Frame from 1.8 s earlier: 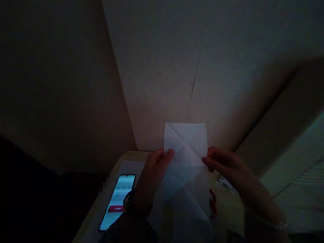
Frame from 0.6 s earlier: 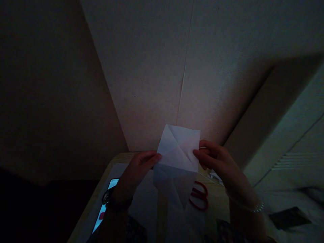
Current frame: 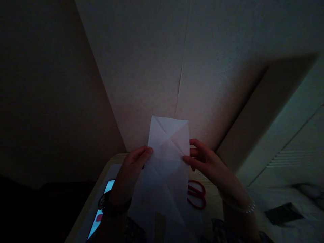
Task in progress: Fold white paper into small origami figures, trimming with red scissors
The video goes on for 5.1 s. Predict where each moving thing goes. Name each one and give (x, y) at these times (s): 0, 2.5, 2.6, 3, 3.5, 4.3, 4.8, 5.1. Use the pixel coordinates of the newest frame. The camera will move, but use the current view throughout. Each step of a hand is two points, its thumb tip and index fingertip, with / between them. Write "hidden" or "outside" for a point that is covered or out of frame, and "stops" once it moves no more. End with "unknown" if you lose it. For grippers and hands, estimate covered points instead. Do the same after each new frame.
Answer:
white creased paper sheet: (166, 167) (175, 162) (178, 159) (182, 155) (184, 159) (187, 171) (193, 177) (192, 171)
left hand: (157, 149)/(155, 155) (160, 147)/(170, 147) (162, 147)/(170, 146) (168, 146)/(175, 143) (175, 155)/(173, 140) (169, 149)/(170, 155) (190, 162)/(178, 151) (187, 158)/(183, 162)

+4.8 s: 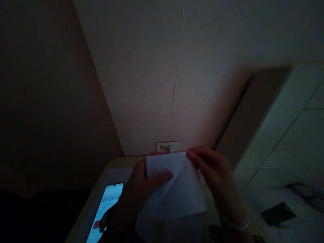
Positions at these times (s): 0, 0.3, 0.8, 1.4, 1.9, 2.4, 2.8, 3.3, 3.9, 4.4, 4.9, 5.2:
white creased paper sheet: (173, 185) (173, 179) (177, 169) (167, 159) (169, 157) (178, 164) (174, 148) (179, 156) (186, 155) (179, 167) (177, 164) (179, 167)
left hand: (171, 170)/(164, 159) (170, 167)/(167, 170) (171, 163)/(171, 168) (161, 157)/(159, 152) (164, 159)/(164, 153) (158, 157)/(156, 159) (152, 153)/(156, 152) (156, 153)/(158, 152) (169, 159)/(172, 153) (162, 157)/(162, 147) (166, 159)/(159, 143) (167, 159)/(165, 153)
right hand: (187, 153)/(184, 160) (184, 155)/(182, 159) (191, 152)/(191, 146) (187, 173)/(177, 156) (195, 155)/(181, 151) (194, 151)/(193, 144) (196, 150)/(193, 146) (202, 145)/(193, 141) (196, 149)/(201, 146) (189, 154)/(191, 145) (189, 159)/(186, 150) (189, 155)/(188, 140)

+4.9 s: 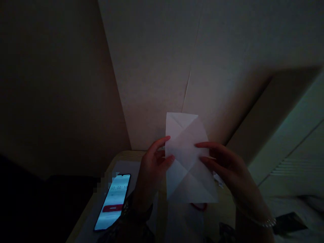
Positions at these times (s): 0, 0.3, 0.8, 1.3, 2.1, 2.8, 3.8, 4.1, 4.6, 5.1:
white creased paper sheet: (187, 159) (188, 163) (189, 167) (180, 167) (188, 167) (189, 167) (188, 166) (189, 165) stops
left hand: (176, 154)/(169, 138) (177, 154)/(176, 148) (175, 151)/(174, 152) (167, 147)/(164, 139) (177, 154)/(175, 134) (180, 155)/(185, 148) (178, 156)/(183, 149) (181, 155)/(181, 147) (175, 153)/(171, 156) (172, 154)/(168, 158)
right hand: (200, 156)/(197, 147) (200, 152)/(199, 138) (200, 150)/(204, 159) (202, 162)/(197, 158) (200, 152)/(201, 157) (202, 151)/(203, 147) (211, 150)/(214, 157) (211, 151)/(215, 158) stops

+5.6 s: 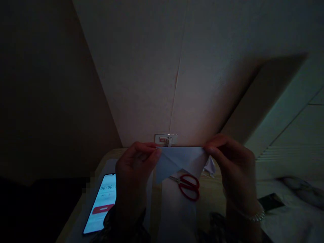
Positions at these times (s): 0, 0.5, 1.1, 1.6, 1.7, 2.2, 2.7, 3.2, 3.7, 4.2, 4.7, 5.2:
white creased paper sheet: (179, 159) (173, 160) (173, 163) (174, 163) (174, 163) (180, 144) (178, 138) (171, 140) (169, 140) (177, 132) (174, 131) (170, 132)
left hand: (160, 150)/(153, 154) (158, 149)/(146, 151) (164, 150)/(153, 157) (166, 151)/(156, 156) (166, 152)/(157, 156) (155, 143)/(139, 134) (169, 149)/(166, 150) (170, 150)/(162, 150) (159, 147)/(157, 151) (155, 149)/(156, 144) (176, 157)/(174, 156) (173, 156)/(171, 161)
right hand: (203, 145)/(206, 154) (197, 148)/(198, 153) (187, 154)/(190, 159) (185, 156)/(188, 160) (183, 157)/(187, 162) (199, 140)/(199, 145) (194, 140)/(196, 145) (188, 142)/(191, 151) (180, 145)/(187, 155) (188, 141)/(191, 151) (185, 141)/(188, 151) (182, 144)/(186, 153)

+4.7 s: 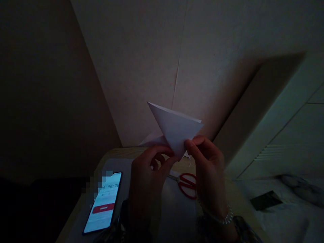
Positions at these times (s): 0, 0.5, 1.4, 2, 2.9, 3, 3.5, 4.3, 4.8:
white creased paper sheet: (175, 130) (170, 132) (164, 140) (164, 145) (168, 151) (169, 152) (170, 154) (169, 154) (166, 158)
left hand: (176, 156)/(174, 155) (173, 155)/(172, 160) (161, 149)/(161, 158) (162, 148)/(161, 157) (163, 151)/(160, 166) (164, 152)/(161, 167) (165, 152)/(160, 163) (161, 148)/(160, 157) (154, 145)/(152, 153)
right hand: (185, 141)/(189, 150) (182, 143)/(187, 152) (177, 148)/(184, 157) (175, 149)/(181, 158) (178, 150)/(184, 158) (179, 149)/(186, 158) (181, 148)/(185, 154) (182, 146)/(188, 154) (180, 148)/(186, 156)

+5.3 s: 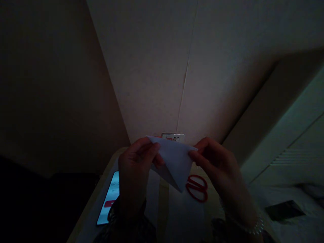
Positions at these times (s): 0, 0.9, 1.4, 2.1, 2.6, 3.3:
left hand: (159, 144)/(160, 144) (152, 140)/(156, 141) (150, 140)/(156, 143) (147, 139)/(152, 139) (147, 138)/(151, 141) (147, 137)/(150, 143)

